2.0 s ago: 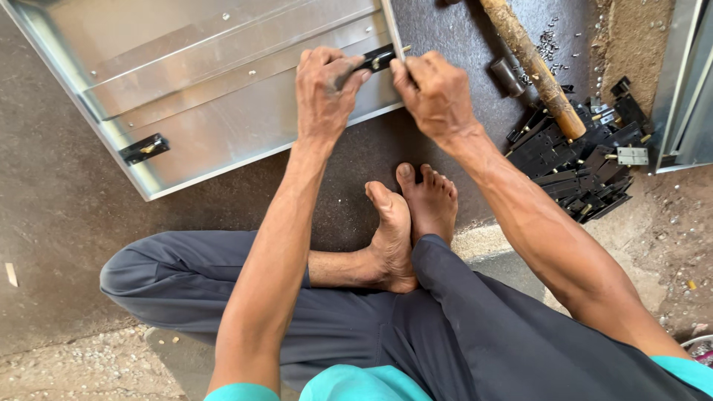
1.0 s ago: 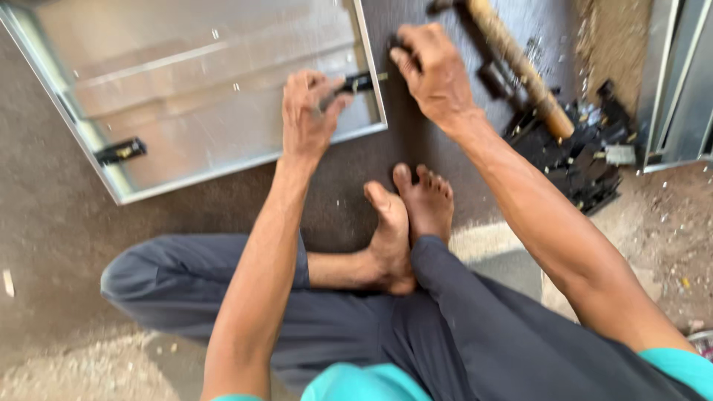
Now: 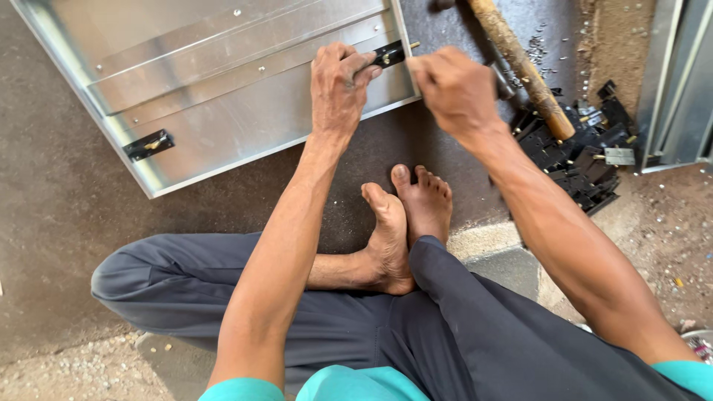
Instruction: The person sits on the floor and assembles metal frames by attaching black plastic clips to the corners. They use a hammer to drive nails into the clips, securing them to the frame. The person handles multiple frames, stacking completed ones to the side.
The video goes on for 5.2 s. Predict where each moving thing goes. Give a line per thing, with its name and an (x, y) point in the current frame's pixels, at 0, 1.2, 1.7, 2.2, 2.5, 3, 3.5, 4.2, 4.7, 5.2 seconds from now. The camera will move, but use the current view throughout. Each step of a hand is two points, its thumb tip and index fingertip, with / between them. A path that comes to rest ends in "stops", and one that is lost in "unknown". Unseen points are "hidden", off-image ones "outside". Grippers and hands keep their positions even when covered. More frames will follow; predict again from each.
wooden-handled hammer: (516, 61) (419, 83) (445, 76) (440, 78) (561, 72) (602, 76) (515, 99) (449, 64) (526, 138) (534, 139)
thick steel cylinder punch: (501, 84) (501, 84) (501, 84) (501, 84) (501, 84) (501, 84) (501, 84) (501, 84) (486, 89) (476, 92)
slim steel rod punch: (515, 230) (515, 230) (515, 230) (515, 230) (515, 230) (523, 234) (371, 20) (385, 30) (433, 124) (496, 215)
left hand: (378, 69)/(372, 57) (373, 68)/(366, 60) (374, 67)/(366, 61) (374, 70)/(368, 62) (431, 133)/(442, 123) (510, 227)/(514, 223) (378, 23)/(377, 10) (372, 30)/(388, 13) (430, 84)/(444, 50) (453, 84)/(471, 72)
right hand: (422, 61)/(429, 63) (439, 128)/(451, 145) (452, 128)/(459, 143) (453, 126)/(457, 143) (556, 122)/(545, 147) (591, 132)/(572, 158) (517, 155)/(510, 177) (477, 135)/(486, 157) (529, 185)/(527, 210) (532, 184)/(522, 207)

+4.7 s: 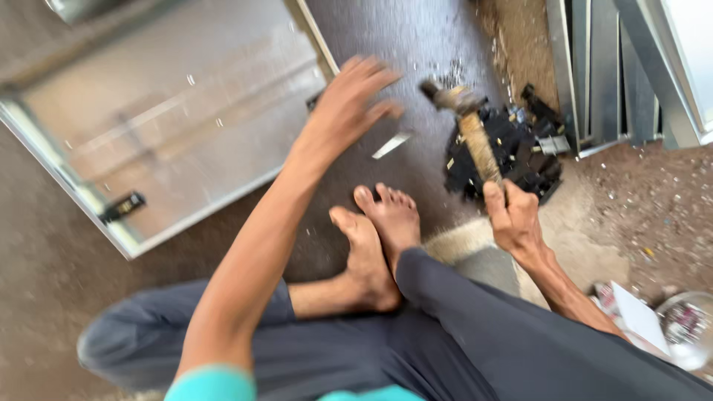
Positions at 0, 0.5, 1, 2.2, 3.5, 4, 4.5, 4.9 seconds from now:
shallow sheet-metal tray frame: (167, 117) (167, 117) (167, 117) (167, 117) (179, 143) (211, 138) (220, 142) (219, 147)
wooden-handled hammer: (477, 143) (484, 142) (436, 145) (442, 160) (446, 143) (463, 168) (397, 148) (405, 144)
thick steel cylinder punch: (430, 105) (425, 112) (331, 77) (336, 113) hidden (449, 129) stops
slim steel rod punch: (392, 145) (467, 219) stops
left hand: (383, 112)/(388, 82) (405, 108)/(418, 96) (331, 81)/(331, 60) (335, 107)/(335, 83) (294, 124)/(272, 124) (326, 164)/(312, 157) (329, 165)/(318, 160) (331, 169)/(320, 163)
right hand: (490, 183)/(495, 206) (493, 182)/(491, 204) (456, 183)/(462, 208) (458, 186)/(478, 193) (349, 117)/(356, 101) (478, 196)/(499, 180) (419, 193)/(430, 203) (425, 190)/(434, 206)

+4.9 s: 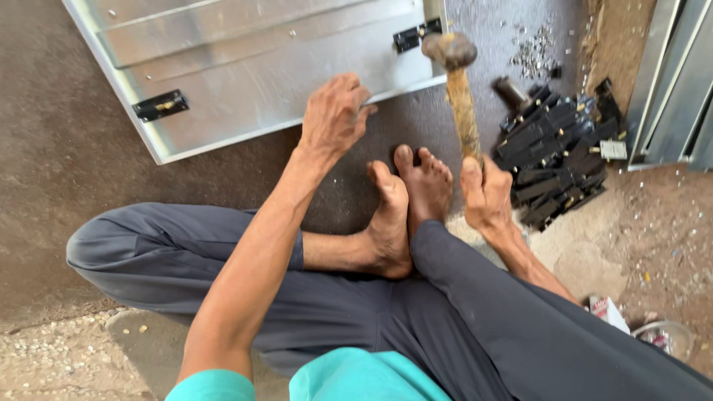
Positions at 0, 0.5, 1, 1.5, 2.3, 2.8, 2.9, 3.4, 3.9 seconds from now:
shallow sheet-metal tray frame: (256, 50) (251, 49) (254, 43) (253, 46) (250, 37) (257, 20) (255, 23) (244, 25) (209, 55)
wooden-handled hammer: (461, 106) (443, 106) (467, 95) (485, 86) (471, 99) (637, 76) (658, 158) (481, 144) (489, 175)
black clip with brass pin: (416, 36) (414, 29) (411, 34) (426, 39) (426, 39) (426, 39) (426, 39) (424, 42) (350, 127)
left hand: (371, 112)/(362, 103) (371, 109)/(364, 96) (372, 110)/(366, 97) (387, 25)/(374, 20) (392, 19)/outside (395, 28)/(385, 10) (398, 22)/(385, 4) (416, 34)/(382, 10) (266, 171)/(240, 158)
right hand: (469, 160)/(468, 180) (458, 154)/(463, 173) (473, 158)/(474, 177) (485, 159)/(478, 178) (481, 153)/(477, 171) (560, 185)/(541, 169) (523, 158)/(509, 154) (498, 174)/(513, 167) (377, 119)/(360, 114)

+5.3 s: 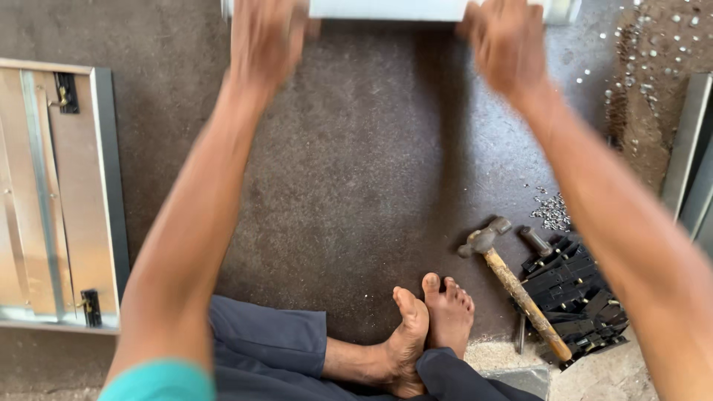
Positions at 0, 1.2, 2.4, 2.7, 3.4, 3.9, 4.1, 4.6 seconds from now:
shallow sheet-metal tray frame: hidden (333, 220) (333, 220) (333, 220) (333, 220) (322, 199) (323, 192) (312, 192)
black clip with brass pin: hidden hidden (484, 235) (384, 159) (399, 171) (436, 157) (430, 150) (424, 136)
left hand: (301, 16)/(301, 32) (497, 302)/(487, 281) (513, 240)/(505, 219) (392, 172)/(389, 140) (399, 188)/(401, 163) (415, 156)/(424, 149) (413, 157)/(414, 140) (406, 146)/(402, 131)
right hand: (470, 15)/(467, 35) (623, 303)/(626, 296) (559, 248)/(560, 240) (542, 202)/(550, 198) (519, 207)/(516, 199) (467, 162)/(463, 155) (454, 152)/(449, 143) (452, 125)/(458, 121)

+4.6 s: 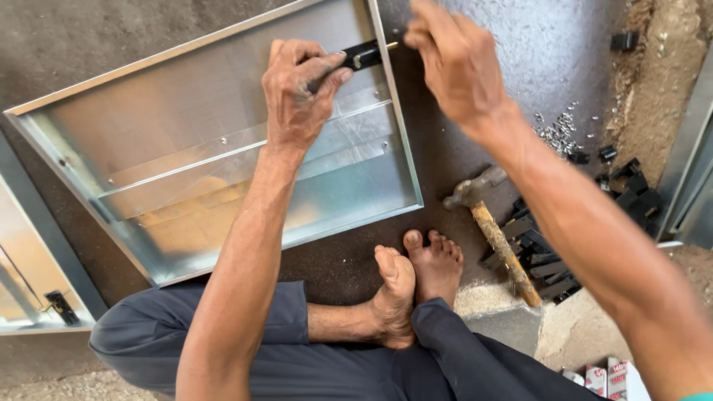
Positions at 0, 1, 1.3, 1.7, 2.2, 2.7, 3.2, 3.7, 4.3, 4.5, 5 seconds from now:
shallow sheet-metal tray frame: (228, 145) (240, 150) (226, 165) (222, 176) (243, 158) stops
wooden-handled hammer: (499, 242) (491, 240) (500, 167) (440, 102) (542, 95) (648, 141) (578, 139) (590, 104) (480, 121) (602, 138) (640, 177)
thick steel cylinder punch: (524, 184) (524, 184) (524, 184) (524, 184) (524, 184) (524, 184) (524, 184) (524, 184) (524, 184) (524, 184) (502, 92)
slim steel rod punch: (511, 285) (511, 285) (511, 285) (511, 285) (511, 285) (472, 205) (398, 51) outside (393, 12) (427, 37) (514, 273)
black clip with brass pin: (362, 56) (376, 61) (377, 73) (363, 94) (376, 94) stops
left hand: (351, 73)/(342, 52) (368, 60)/(356, 46) (372, 69)/(359, 57) (371, 64)/(359, 65) (361, 71)/(350, 57) (498, 269)/(496, 268) (418, 61)/(416, 63) (396, 6)/outside (394, 9)/outside (396, 62)/(405, 64) (500, 107)/(509, 99)
right hand: (404, 37)/(412, 30) (487, 258)/(510, 244) (500, 228)/(513, 204) (457, 149)/(474, 159) (539, 162)/(530, 176) (622, 188)/(599, 203) (572, 194)/(562, 215) (579, 175)/(551, 192) (500, 156)/(513, 185) (575, 178)/(562, 203) (612, 221)/(588, 240)

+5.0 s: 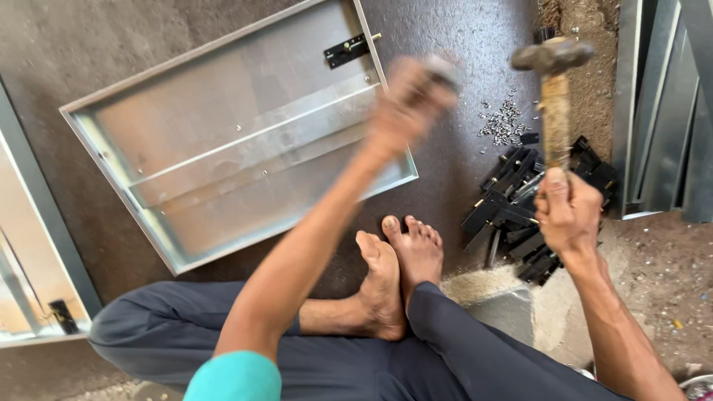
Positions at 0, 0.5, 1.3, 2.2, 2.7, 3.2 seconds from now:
shallow sheet-metal tray frame: (245, 134) (245, 134) (245, 134) (257, 128) (272, 149) (205, 174)
wooden-handled hammer: (555, 117) (463, 109) (409, 91) (516, 215) stops
thick steel cylinder punch: (442, 72) (353, 27) (366, 36) (453, 93) stops
black clip with brass pin: (346, 50) (346, 50) (346, 50) (348, 38) (367, 70) hidden
left hand: (444, 85)/(449, 78) (354, 35)/(351, 11) (351, 42)/(354, 23) (329, 53)/(320, 42) (348, 217)/(337, 216) (280, 151)/(262, 159)
right hand: (553, 171)/(542, 195) (483, 160)/(482, 178) (430, 127)/(443, 149) (502, 130)/(507, 131) (464, 152)/(468, 146) (374, 91)/(368, 84)

